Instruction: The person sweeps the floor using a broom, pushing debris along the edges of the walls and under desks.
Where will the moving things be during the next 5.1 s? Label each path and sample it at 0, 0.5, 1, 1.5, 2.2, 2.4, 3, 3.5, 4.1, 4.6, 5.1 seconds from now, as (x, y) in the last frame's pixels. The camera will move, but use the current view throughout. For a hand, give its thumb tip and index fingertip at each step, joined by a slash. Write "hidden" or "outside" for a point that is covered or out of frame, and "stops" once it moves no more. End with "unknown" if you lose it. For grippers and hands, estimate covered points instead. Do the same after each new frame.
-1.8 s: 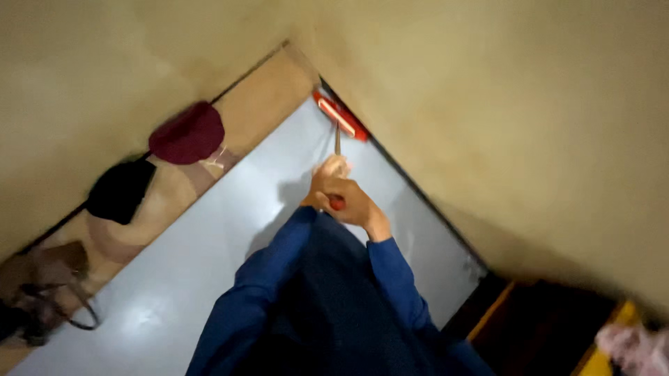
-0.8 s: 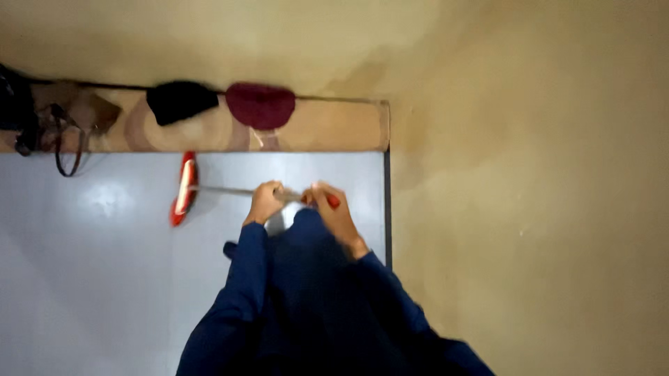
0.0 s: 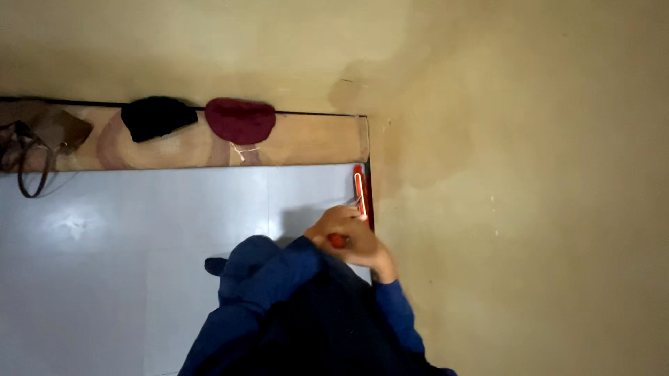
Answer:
red broom with metal handle: (361, 193) (264, 179) (119, 217) outside outside outside outside outside outside outside outside
left hand: (362, 232)/(366, 226) (314, 209)/(309, 208) (230, 198)/(218, 211) (139, 208)/(136, 213) (89, 212)/(98, 222) (76, 211)/(78, 217) (91, 265)/(95, 277) outside/(308, 371) (343, 368)/(345, 367) outside outside
right hand: (316, 241)/(326, 234) (275, 220)/(281, 220) (217, 195)/(225, 209) (118, 207)/(132, 224) (33, 248)/(49, 241) (42, 227)/(64, 230) (15, 352)/(20, 324) outside outside outside outside

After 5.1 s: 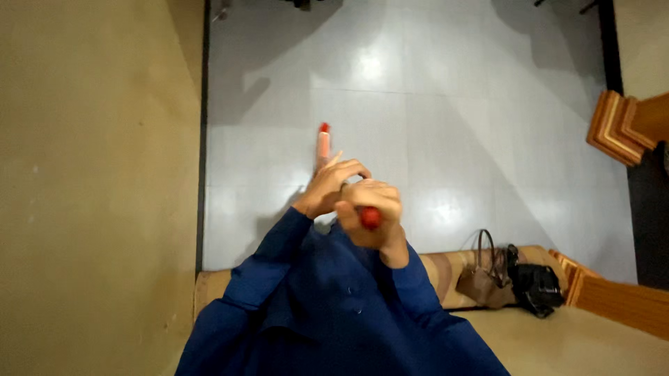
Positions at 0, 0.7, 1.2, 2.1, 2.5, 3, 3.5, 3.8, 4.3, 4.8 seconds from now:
red broom with metal handle: (324, 149) (267, 174) (422, 185) (534, 209) (357, 140) (292, 91) (372, 139) (449, 164) (490, 175) (335, 153)
left hand: (363, 191)/(365, 181) (345, 186)/(341, 179) (457, 216)/(456, 211) (499, 234)/(491, 229) (404, 176)/(390, 182) (351, 146)/(347, 141) (414, 190)/(412, 185) (440, 206)/(437, 206) (454, 200)/(455, 192) (376, 176)/(373, 179)
right hand: (335, 201)/(342, 204) (353, 202)/(362, 210) (493, 223)/(495, 234) (458, 239)/(462, 247) (419, 194)/(423, 204) (364, 142)/(367, 155) (437, 171)/(441, 182) (429, 186)/(434, 192) (423, 196)/(432, 193) (412, 184)/(409, 190)

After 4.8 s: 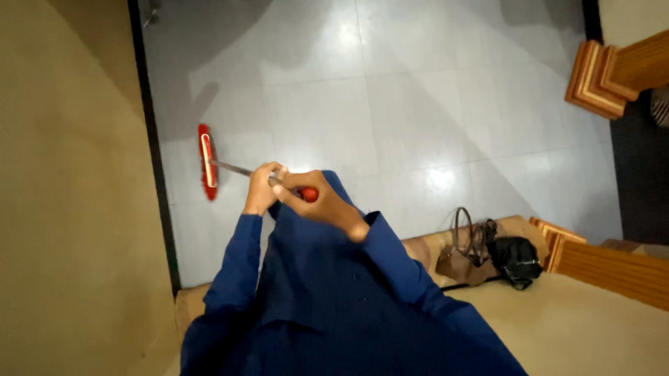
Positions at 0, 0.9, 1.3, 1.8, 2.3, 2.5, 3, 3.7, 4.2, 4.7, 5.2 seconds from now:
red broom with metal handle: (208, 161) (506, 198) (510, 257) (485, 265) (497, 267) (513, 265) (577, 235) (572, 266) (516, 276) (488, 333) outside
left hand: (287, 172)/(286, 175) (435, 220)/(440, 210) (458, 317)/(447, 297) (438, 310)/(433, 302) (452, 312)/(450, 308) (467, 309)/(464, 305) (510, 268)/(512, 262) (498, 313)/(510, 315) (453, 309)/(446, 295) (385, 349)/(386, 341) (274, 340)/(266, 356)
right hand: (277, 191)/(280, 196) (401, 227)/(409, 230) outside/(501, 361) (505, 351)/(471, 349) (522, 360)/(484, 352) (534, 356)/(498, 346) (539, 273)/(525, 277) outside/(573, 360) (528, 352)/(496, 342) outside outside

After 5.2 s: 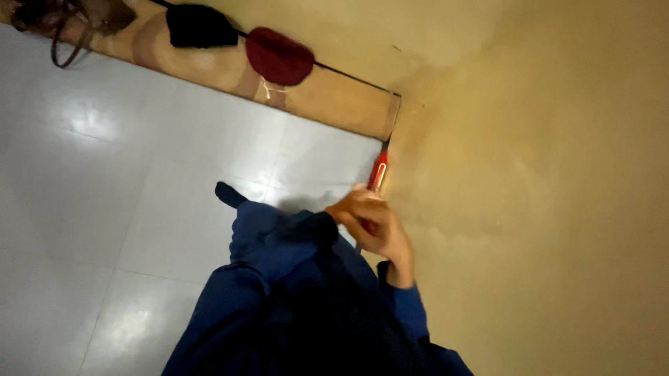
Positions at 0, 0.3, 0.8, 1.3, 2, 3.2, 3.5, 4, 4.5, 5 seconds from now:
red broom with metal handle: (378, 175) (356, 164) (177, 145) (64, 113) (360, 141) (184, 182) (114, 182) (14, 198) outside outside
left hand: (375, 225)/(387, 216) (368, 203)/(368, 201) (271, 160)/(266, 165) (209, 140)/(207, 140) (382, 179)/(380, 176) (268, 150)/(263, 138) (223, 157)/(216, 145) (153, 165)/(143, 157) (50, 166)/(42, 167) outside
right hand: (342, 219)/(353, 223) (338, 212)/(351, 218) (286, 176)/(285, 189) (217, 137)/(220, 158) (379, 143)/(371, 156) (276, 108)/(285, 126) (215, 126)/(228, 146) (117, 168)/(143, 179) outside/(14, 191) outside

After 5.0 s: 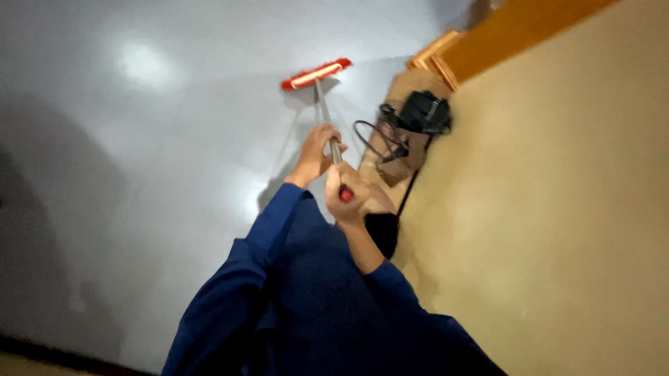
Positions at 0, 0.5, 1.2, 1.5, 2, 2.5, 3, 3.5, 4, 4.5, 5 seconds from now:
red broom with metal handle: (316, 75) outside outside outside (176, 314) (226, 116) (121, 357) outside outside (61, 297) outside
left hand: (343, 146)/(336, 136) (178, 309)/(174, 309) outside (148, 375)/(138, 372) (225, 228)/(217, 226) (222, 193)/(225, 167) (166, 244)/(159, 245) outside (52, 345)/(46, 338) (82, 287)/(83, 281) outside
right hand: (332, 166)/(334, 179) outside outside outside (189, 310)/(207, 292) (228, 269)/(235, 242) outside/(183, 346) outside outside outside outside

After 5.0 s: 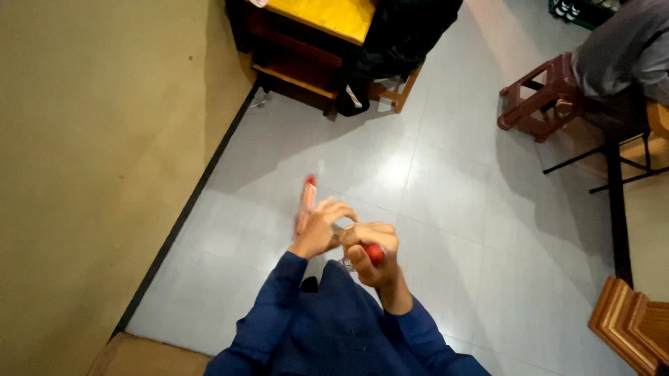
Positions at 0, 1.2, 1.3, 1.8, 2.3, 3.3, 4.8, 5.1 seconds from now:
red broom with metal handle: (306, 208) (285, 228) (304, 245) (433, 333) outside (296, 175) (427, 282) (400, 246)
left hand: (353, 233)/(351, 224) (341, 242)/(333, 245) (354, 254)/(347, 258) (457, 349)/(454, 349) (477, 368)/(479, 362) (333, 210)/(322, 202) (403, 279)/(412, 274) (410, 263)/(421, 256)
right hand: (342, 241)/(346, 250) (344, 267)/(354, 278) (364, 284)/(376, 294) (478, 373)/outside (450, 369)/outside (345, 240)/(349, 245) (358, 228)/(374, 242) (378, 235)/(388, 234)

